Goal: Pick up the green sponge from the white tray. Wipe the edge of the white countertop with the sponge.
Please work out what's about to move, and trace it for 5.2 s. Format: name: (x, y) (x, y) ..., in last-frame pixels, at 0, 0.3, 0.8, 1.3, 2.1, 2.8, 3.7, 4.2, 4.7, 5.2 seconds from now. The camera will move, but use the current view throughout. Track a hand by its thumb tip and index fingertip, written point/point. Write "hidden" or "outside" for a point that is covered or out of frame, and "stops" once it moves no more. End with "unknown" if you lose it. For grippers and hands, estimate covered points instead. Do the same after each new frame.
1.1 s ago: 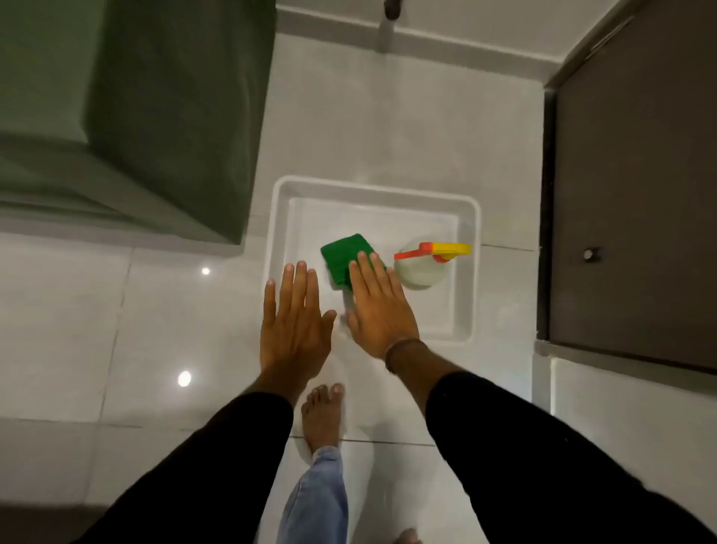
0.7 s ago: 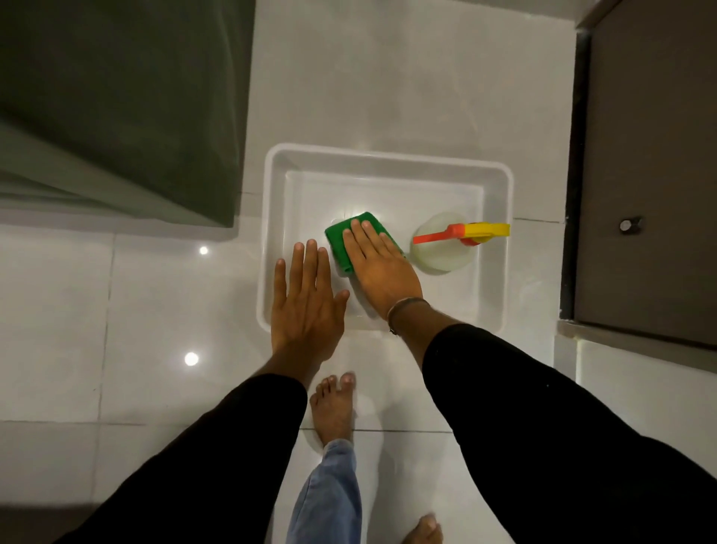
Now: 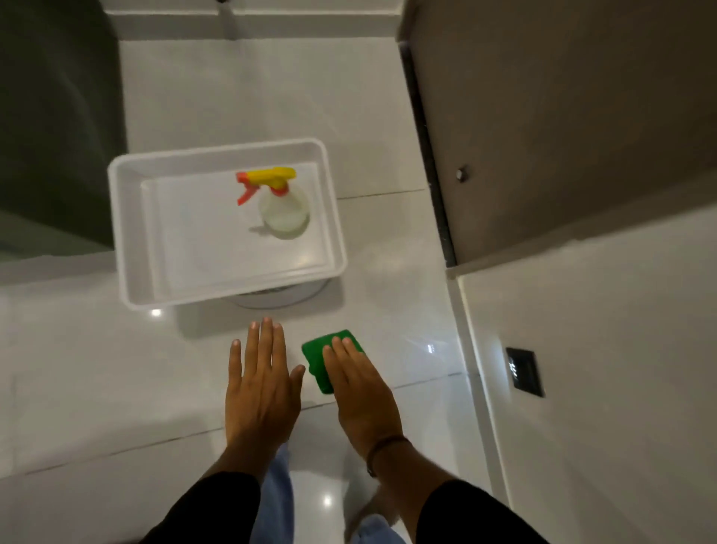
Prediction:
green sponge cloth: (333, 359) (407, 396) (427, 325) (434, 319) (449, 348) (465, 423) (442, 318) (464, 414) (440, 311) (457, 383)
left hand: (304, 365)/(275, 332) (382, 380)/(367, 347) (393, 340)/(383, 314) (390, 342)/(380, 314) stops
right hand: (340, 404)/(336, 358) (404, 436)/(403, 392) (435, 340)/(429, 315) (423, 327)/(428, 306) (443, 360)/(447, 334) (455, 432)/(467, 413) (440, 331)/(439, 306) (458, 421)/(461, 401) (440, 321)/(439, 298) (452, 393)/(454, 367)

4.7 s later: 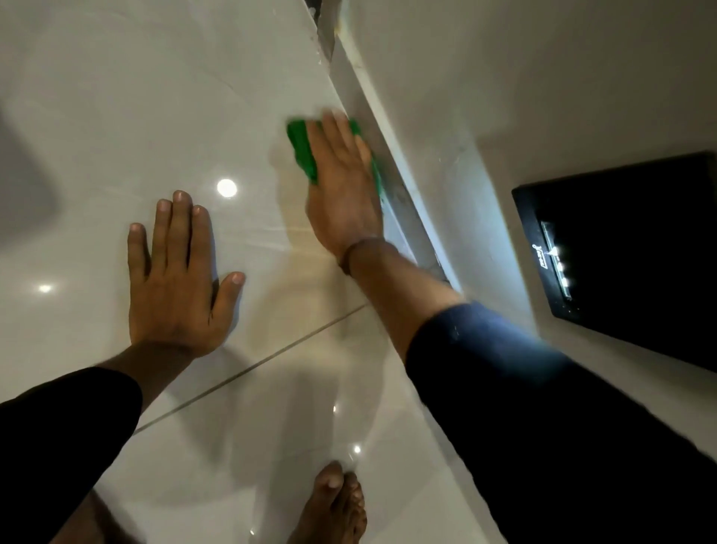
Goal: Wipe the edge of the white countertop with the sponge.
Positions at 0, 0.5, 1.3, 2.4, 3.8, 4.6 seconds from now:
green sponge cloth: (330, 155) (405, 310) (338, 171) (344, 176) (436, 376) hidden
right hand: (342, 182)/(322, 123) (401, 329)/(394, 275) (342, 194)/(325, 128) (357, 213)/(332, 156) (437, 413)/(433, 360) unknown

